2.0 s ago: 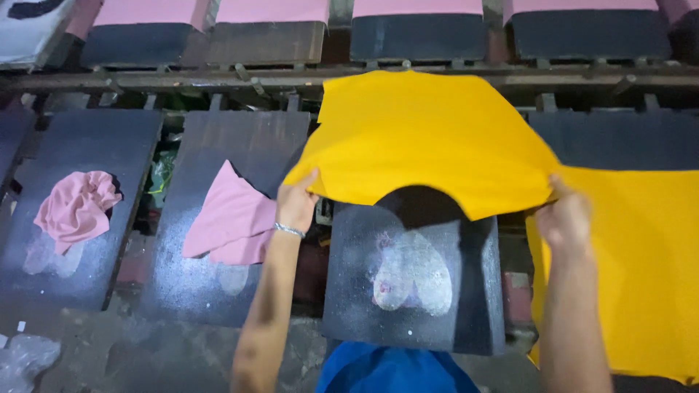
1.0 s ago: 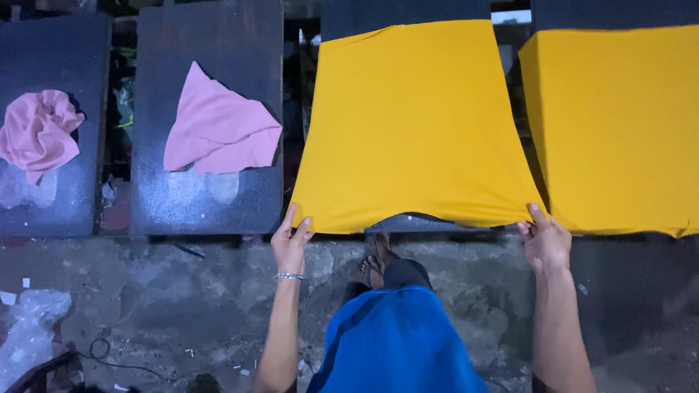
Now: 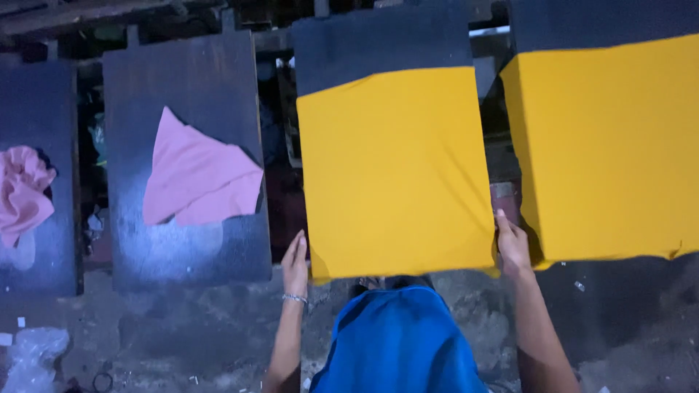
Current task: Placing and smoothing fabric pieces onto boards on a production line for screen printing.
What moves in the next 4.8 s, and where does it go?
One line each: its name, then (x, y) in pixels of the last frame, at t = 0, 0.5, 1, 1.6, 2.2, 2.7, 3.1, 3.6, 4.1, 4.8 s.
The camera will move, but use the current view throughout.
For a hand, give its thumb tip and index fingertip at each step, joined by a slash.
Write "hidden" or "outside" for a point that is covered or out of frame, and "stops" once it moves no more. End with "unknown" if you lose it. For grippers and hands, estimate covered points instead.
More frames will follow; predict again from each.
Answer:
left hand: (303, 240)/(302, 233) (302, 122)/(302, 125) (292, 101)/(284, 92) (273, 91)/(275, 94) (275, 86)/(276, 89) (288, 90)/(284, 91) (356, 141)/(343, 118) (326, 149)/(315, 131) (316, 238)/(311, 219) (245, 333)/(251, 320)
right hand: (495, 210)/(490, 221) (480, 96)/(470, 108) (497, 59)/(498, 78) (501, 43)/(501, 56) (492, 53)/(493, 62) (484, 55)/(487, 60) (434, 109)/(427, 85) (355, 205)/(356, 171) (322, 244)/(336, 211) (369, 272)/(369, 274)

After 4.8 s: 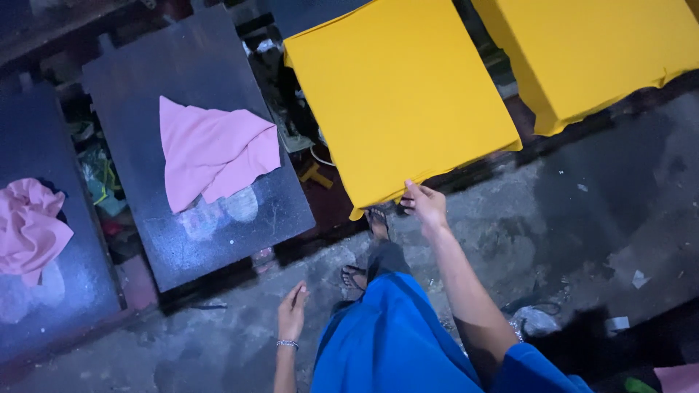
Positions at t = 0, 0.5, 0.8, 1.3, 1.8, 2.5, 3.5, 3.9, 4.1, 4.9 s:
pink fabric piece with white label: (213, 151) (213, 151) (213, 151) (219, 151) (191, 151) (172, 144) outside (115, 51) (185, 92) (180, 140)
left hand: (304, 289)/(304, 281) (296, 295)/(294, 287) (286, 293)/(288, 286) (184, 202)/(169, 198) (137, 166)/(137, 165) (41, 152)/(41, 159) outside (23, 124)/(7, 115) (117, 174)/(109, 168) (123, 247)/(111, 240)
right hand: (407, 182)/(407, 188) (418, 169)/(455, 148) (328, 205)/(348, 167) (300, 167)/(327, 152) (157, 138)/(175, 156) (183, 90)/(188, 90) outside (200, 66)/(197, 34) (263, 106)/(255, 91) (268, 170)/(281, 169)

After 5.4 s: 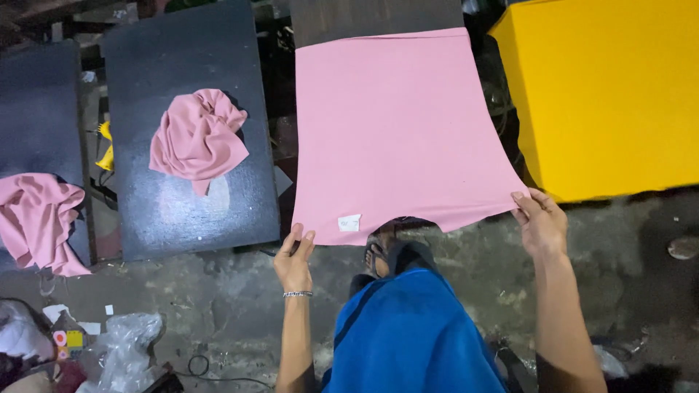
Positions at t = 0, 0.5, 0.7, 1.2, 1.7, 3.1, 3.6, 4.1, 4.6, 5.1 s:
pink fabric piece with white label: (393, 136) (393, 136) (393, 144) (399, 152) (395, 129) (388, 136) stops
pink fabric piece: (199, 138) (199, 138) (199, 138) (199, 138) (199, 138) (199, 138) (199, 138) (199, 138) (199, 138) (203, 164)
left hand: (314, 235)/(298, 224) (318, 235)/(306, 227) (307, 198)/(300, 193) (295, 80)/(303, 90) (277, 55)/(270, 60) (343, 173)/(332, 154) (290, 248)/(296, 232) (239, 317)/(244, 318) (208, 257)/(219, 260) (142, 135)/(156, 139)
right hand: (513, 192)/(524, 189) (504, 189)/(513, 188) (497, 148)/(492, 159) (474, 60)/(469, 64) outside (352, 166)/(352, 133) (375, 166)/(383, 137) (383, 147)/(406, 126) (223, 143)/(246, 129) (159, 177)/(179, 177)

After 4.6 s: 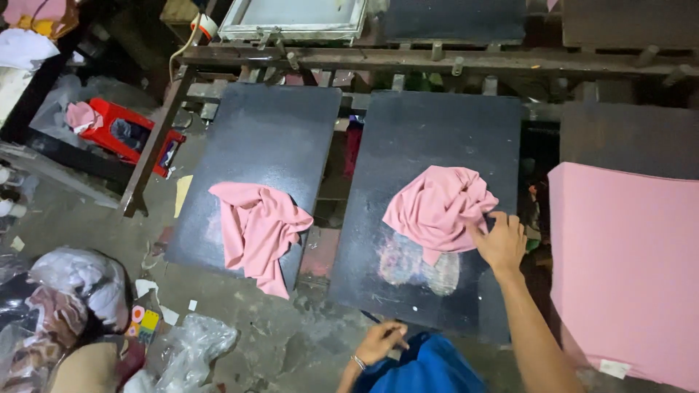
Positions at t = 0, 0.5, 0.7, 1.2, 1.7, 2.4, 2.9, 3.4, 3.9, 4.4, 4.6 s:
pink fabric piece: (440, 210) (437, 236) (466, 244) (485, 170) (465, 88) (428, 189) (424, 220) (421, 233) (421, 242) (423, 242) (424, 250)
left hand: (405, 328)/(408, 333) (417, 199)/(421, 204) (401, 164)/(404, 169) (323, 99)/(333, 91) (315, 53)/(316, 38) (329, 225)/(323, 211) (318, 264)/(310, 246) (312, 284)/(303, 263) (318, 296)/(308, 274) (334, 216)/(338, 224) (352, 175)/(355, 184)
right hand: (473, 226)/(493, 218) (448, 253)/(451, 254) (527, 278)/(529, 281) (697, 142)/outside (613, 75)/(635, 73) (510, 259)/(515, 259) (517, 306)/(530, 301) (515, 331)/(534, 326) (516, 347)/(541, 347) (512, 251)/(511, 258) (515, 194)/(511, 211)

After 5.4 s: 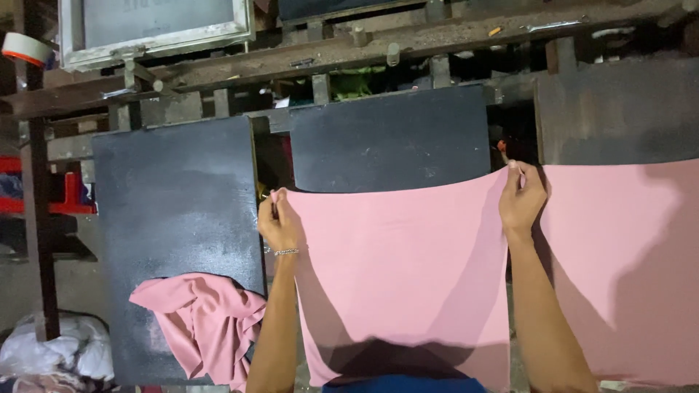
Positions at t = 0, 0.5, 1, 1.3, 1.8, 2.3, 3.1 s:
pink fabric piece: (402, 278) (403, 273) (403, 273) (403, 273) outside outside outside
pink fabric piece: (202, 325) (202, 325) (202, 325) (202, 325) (202, 325) (219, 328) (137, 334)
left hand: (288, 196)/(287, 195) (339, 242)/(326, 218) outside/(345, 364) outside/(285, 392) outside (163, 320)/(154, 301) outside
right hand: (512, 166)/(510, 166) (412, 239)/(420, 212) (339, 341)/(344, 306) (396, 354)/(430, 336) (373, 372)/(376, 365) (405, 375)/(409, 368) (131, 357)/(154, 351)

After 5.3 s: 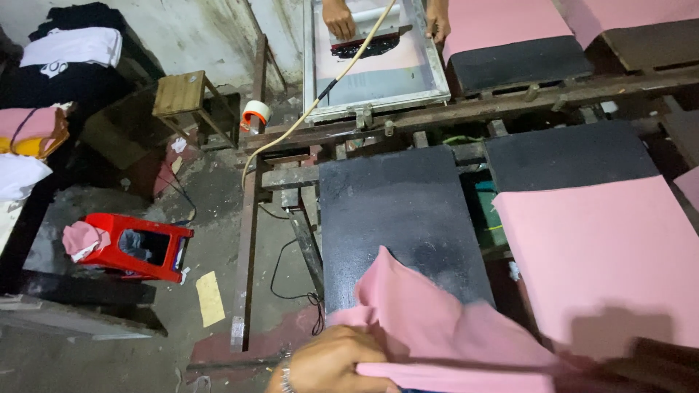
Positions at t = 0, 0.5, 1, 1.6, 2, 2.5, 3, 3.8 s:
pink fabric piece: (437, 333) (480, 320) (429, 152) (395, 218) (396, 228) (405, 265) (408, 287) (414, 297)
left hand: (397, 391)/(371, 383) (320, 284)/(327, 284) (248, 176)/(249, 174) (318, 299)/(316, 292) (323, 312)/(311, 306) (318, 374)/(306, 356) outside/(310, 391) (324, 305)/(329, 316)

